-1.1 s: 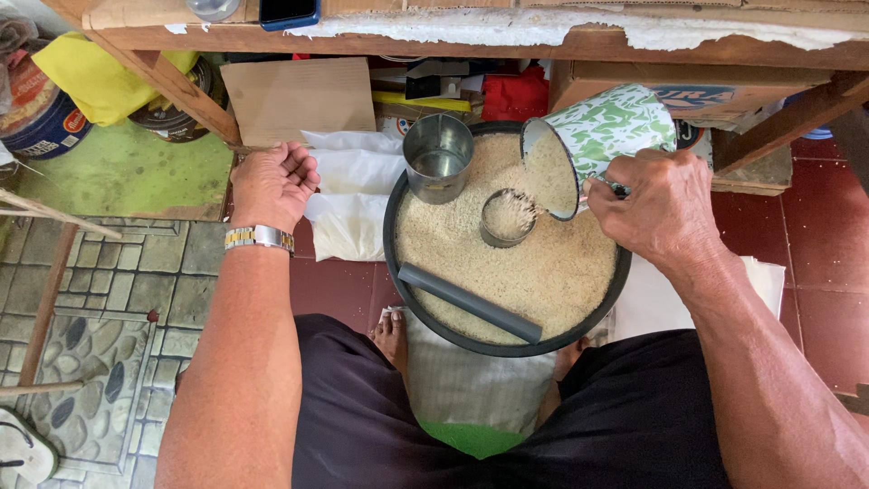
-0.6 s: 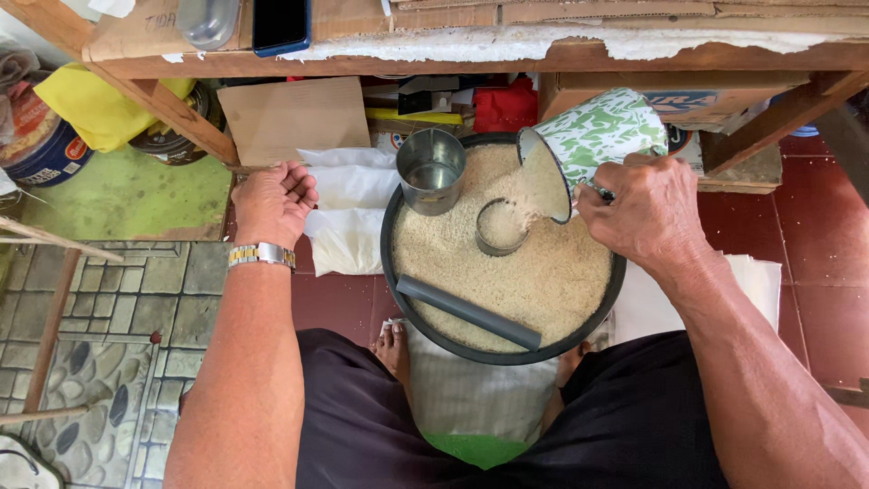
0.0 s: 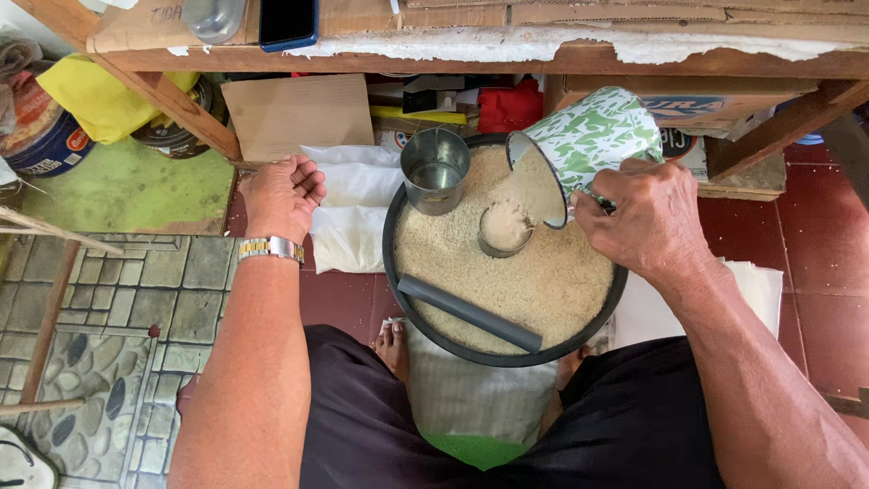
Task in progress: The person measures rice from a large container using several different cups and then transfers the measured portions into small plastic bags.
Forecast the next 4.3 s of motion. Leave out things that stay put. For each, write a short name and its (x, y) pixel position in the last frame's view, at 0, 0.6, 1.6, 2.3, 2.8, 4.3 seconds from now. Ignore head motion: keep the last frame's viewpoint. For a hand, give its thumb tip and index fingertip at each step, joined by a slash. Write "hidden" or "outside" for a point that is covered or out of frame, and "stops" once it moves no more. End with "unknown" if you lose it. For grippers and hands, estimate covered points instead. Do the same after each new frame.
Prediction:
green and white patterned enamel mug: (584, 151) (597, 152) (612, 186) (590, 218) stops
gray plastic pipe: (470, 312) (470, 312) (470, 312) (470, 312) (461, 313) (494, 251)
left hand: (292, 157)/(302, 160) (297, 156)/(308, 158) (304, 152)/(315, 156) (289, 151)/(300, 157) (329, 142)/(342, 150) (347, 138)/(361, 147)
right hand: (582, 195)/(610, 215) (591, 195)/(618, 210) (651, 200)/(670, 222) (627, 245)/(631, 262) (505, 330)/(508, 320) (513, 285)/(517, 263)

